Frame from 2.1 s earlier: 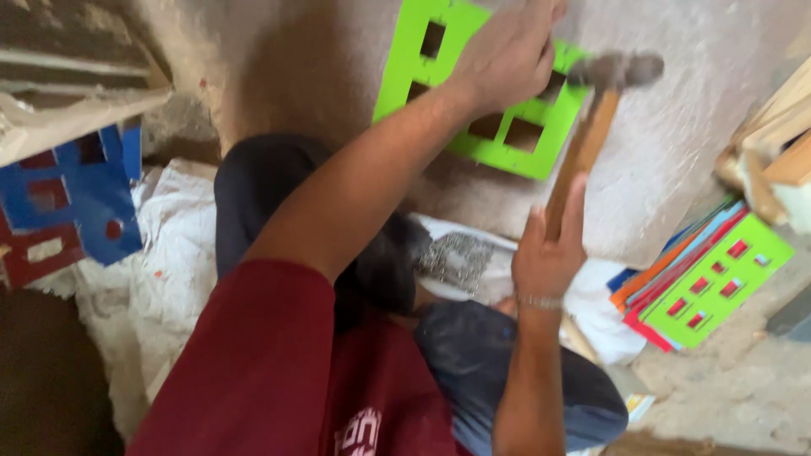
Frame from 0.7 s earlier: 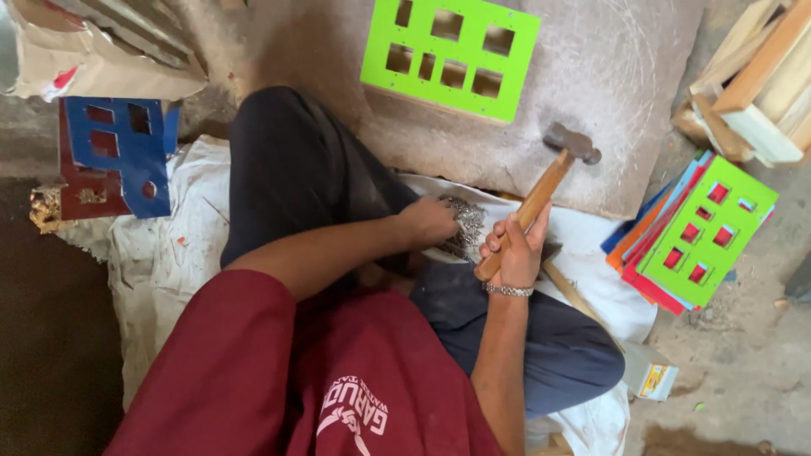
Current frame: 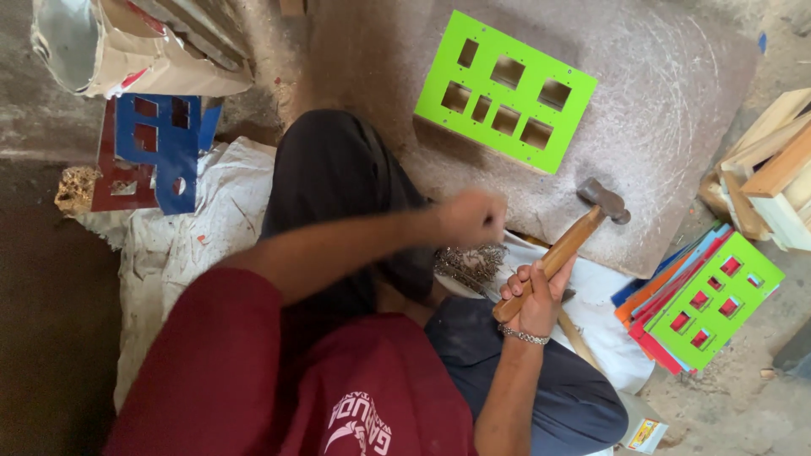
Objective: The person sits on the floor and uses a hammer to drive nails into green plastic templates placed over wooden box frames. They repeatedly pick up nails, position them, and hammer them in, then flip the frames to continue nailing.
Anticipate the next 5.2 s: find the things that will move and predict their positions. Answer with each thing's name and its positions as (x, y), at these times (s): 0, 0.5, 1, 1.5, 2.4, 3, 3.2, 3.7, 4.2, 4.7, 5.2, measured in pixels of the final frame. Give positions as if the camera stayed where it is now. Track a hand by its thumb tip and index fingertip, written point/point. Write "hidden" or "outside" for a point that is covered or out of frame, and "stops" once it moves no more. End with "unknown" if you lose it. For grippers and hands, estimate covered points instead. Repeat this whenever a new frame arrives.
ball-peen hammer with wooden handle: (570, 241) (577, 239) (594, 194) (529, 79) (553, 56) (517, 70) (527, 70) (516, 73) (570, 213) (566, 246) (580, 235)
wooden box with green template top: (506, 94) (506, 94) (506, 94) (506, 94) (506, 94) (506, 94) (506, 94) (506, 94) (495, 81) (530, 121) (531, 125)
left hand: (495, 228)/(492, 228) (484, 21)/(494, 18) (493, 30)/(498, 30) (495, 18)/outside (494, 22)/outside (491, 25)/outside (490, 24)/outside (471, 22)/outside (452, 126)/(515, 41) (495, 154)/(468, 93) (483, 94)/(459, 70)
right hand: (538, 264)/(575, 248) (541, 263)/(577, 247) (527, 237)/(584, 218) (499, 155)/(536, 115) (511, 142)/(552, 99) (496, 145)/(528, 100) (504, 141)/(539, 97) (482, 146)/(516, 110) (520, 263)/(565, 242) (527, 270)/(568, 255) (536, 262)/(577, 244)

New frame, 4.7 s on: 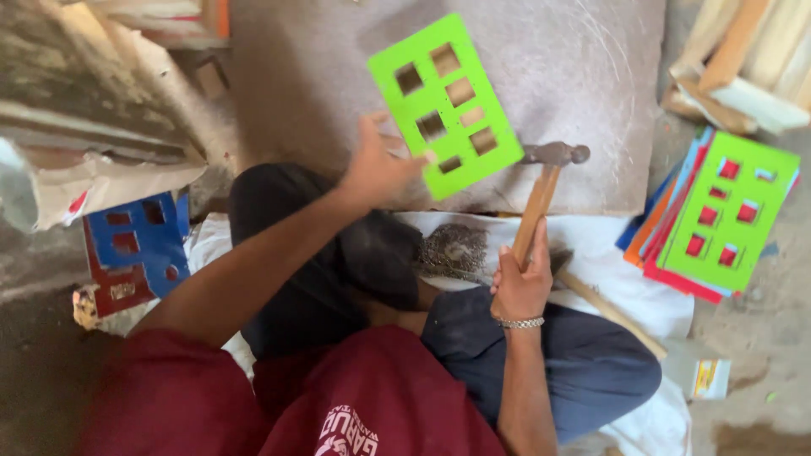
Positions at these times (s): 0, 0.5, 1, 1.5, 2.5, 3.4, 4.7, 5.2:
ball-peen hammer with wooden handle: (535, 213) (540, 198) (502, 272) (455, 220) (532, 211) (512, 207) (533, 180) (498, 104)
wooden box with green template top: (445, 108) (453, 110) (448, 128) (440, 87) (422, 123) (423, 103) stops
left hand: (425, 151)/(380, 105) (395, 100)/(366, 88) (462, 97)/(441, 79) (471, 107)/(460, 46) (450, 114)/(438, 74) (430, 268)/(434, 262) (470, 70)/(476, 66) (471, 62)/(462, 24)
right hand: (502, 250)/(543, 220) (503, 240)/(544, 207) (475, 301)/(513, 265) (432, 258)/(465, 224) (495, 253)/(540, 222) (489, 243)/(521, 214) (489, 229)/(529, 200) (482, 171)/(508, 131)

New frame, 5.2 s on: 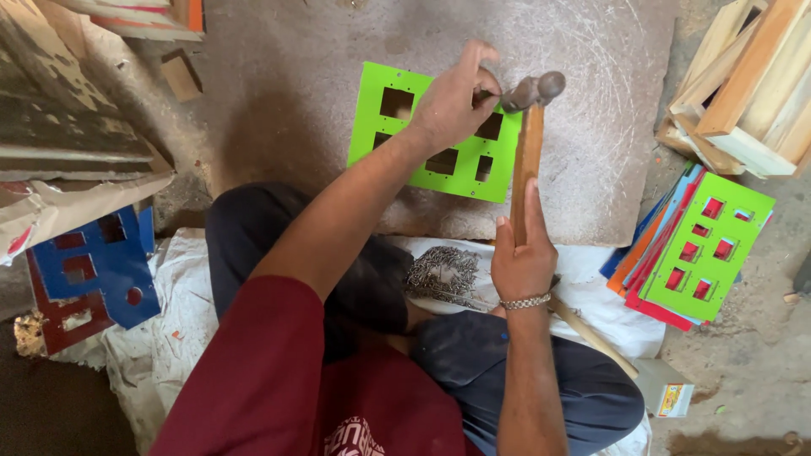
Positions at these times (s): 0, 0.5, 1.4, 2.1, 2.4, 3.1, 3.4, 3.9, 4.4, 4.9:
ball-peen hammer with wooden handle: (527, 152) (536, 146) (541, 184) (553, 245) (543, 254) (548, 241) (545, 242) (552, 243) (559, 237) (498, 192)
left hand: (495, 98)/(491, 58) (493, 100)/(484, 59) (480, 91)/(477, 60) (440, 295)/(441, 284) (451, 305)/(453, 295) (444, 282)/(443, 280) (452, 280)/(450, 273) (403, 74)/(409, 64) (412, 68)/(419, 65) (413, 71)/(421, 66)
right hand: (504, 219)/(536, 182) (506, 217)/(538, 180) (504, 244)/(538, 213) (523, 271)/(550, 245) (519, 282)/(555, 250) (520, 270)/(557, 241) (519, 271)/(555, 241) (525, 271)/(560, 242) (517, 271)/(569, 244) (471, 255)/(513, 212)

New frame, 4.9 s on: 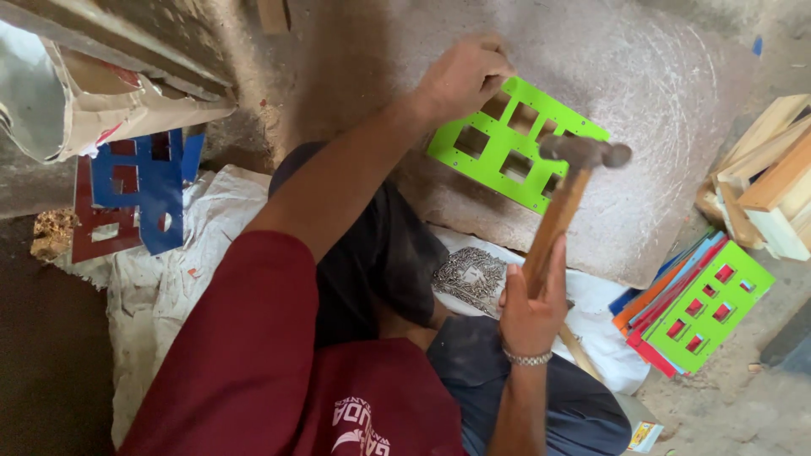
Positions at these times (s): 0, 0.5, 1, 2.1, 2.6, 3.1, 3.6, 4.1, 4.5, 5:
ball-peen hammer with wooden handle: (558, 215) (539, 134) (527, 127) (588, 257) (578, 264) (586, 257) (596, 246) (593, 255) (603, 264) (597, 263)
wooden box with green template top: (517, 142) (517, 142) (517, 142) (517, 142) (528, 180) outside outside outside outside hidden
open wooden box frame: (783, 196) (783, 196) (783, 196) (783, 196) (783, 196) (783, 196) (783, 196) (796, 171) (570, 123) (508, 130)
left hand: (500, 76)/(509, 73) (499, 71)/(504, 23) (497, 70)/(498, 19) (465, 111)/(479, 98) (438, 212)/(474, 203) outside unknown
right hand: (516, 269)/(566, 237) (505, 201)/(541, 163) (500, 199)/(532, 159) (539, 295)/(593, 271) (545, 282)/(586, 267) (557, 272)/(589, 257) (563, 270)/(594, 256) (571, 276)/(592, 258) (579, 274)/(605, 263) (572, 275)/(601, 263)

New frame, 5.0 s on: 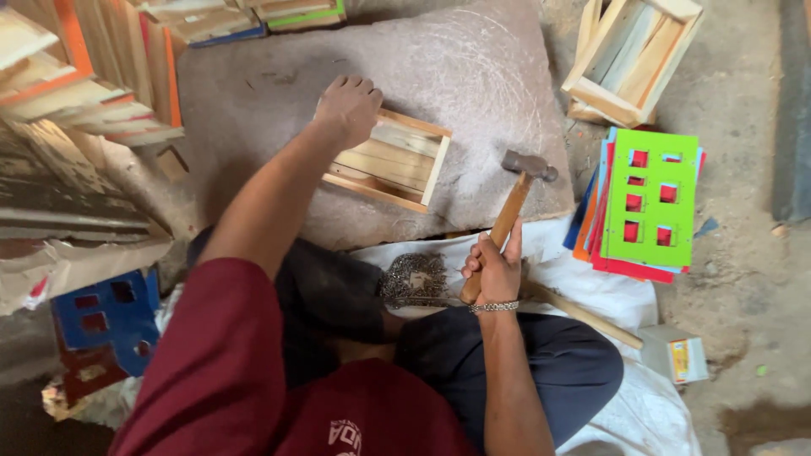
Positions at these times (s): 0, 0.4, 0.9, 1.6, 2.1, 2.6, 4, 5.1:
ball-peen hammer with wooden handle: (507, 218) (508, 226) (544, 174) (426, 282) (371, 192) (481, 227) hidden (486, 229)
open wooden box frame: (378, 155) (371, 145) (370, 144) (378, 154) (442, 149) (385, 168) (376, 185) (376, 185)
green plastic template: (650, 198) (650, 198) (650, 198) (650, 198) (650, 198) (650, 198) (530, 185) (361, 173)
left hand: (375, 119)/(373, 98) (354, 145)/(357, 122) (351, 139)/(354, 128) (332, 172)/(306, 132) (380, 171)/(365, 154) (348, 191)/(342, 194) (505, 231)/(507, 222) (317, 149)/(317, 130)
right hand: (484, 237)/(519, 217) (479, 245)/(517, 222) (479, 242)/(510, 210) (412, 336)/(443, 289) (376, 261)/(389, 218) (449, 271)/(492, 241) (482, 254)/(500, 243) (410, 231)/(408, 199)

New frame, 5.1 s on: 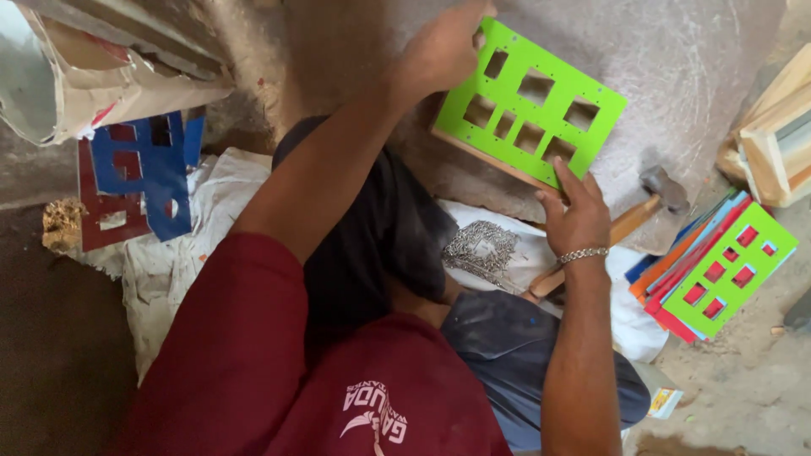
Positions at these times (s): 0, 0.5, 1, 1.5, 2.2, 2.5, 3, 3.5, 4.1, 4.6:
ball-peen hammer with wooden handle: (615, 232) (615, 232) (615, 232) (615, 232) (634, 231) (650, 242) (665, 248) (645, 250) (658, 244) (682, 230)
green plastic template: (530, 105) (532, 108) (530, 114) (533, 115) (531, 121) stops
left hand: (473, 36)/(484, 8) (476, 37)/(489, 14) (477, 41)/(480, 15) (470, 64)/(463, 70) (485, 245)/(488, 240) (473, 253)/(478, 250) (470, 254)/(476, 247) (471, 256)/(470, 254) (595, 106)/(599, 100) (602, 98)/(615, 96)
right hand: (538, 193)/(557, 158) (543, 192)/(558, 165) (543, 198)/(573, 166) (579, 177)/(581, 157) (572, 248)/(608, 242) (590, 249)/(597, 240) (602, 255)/(607, 242) (590, 255)/(596, 245) (600, 256)/(604, 244) (635, 254)/(628, 240)

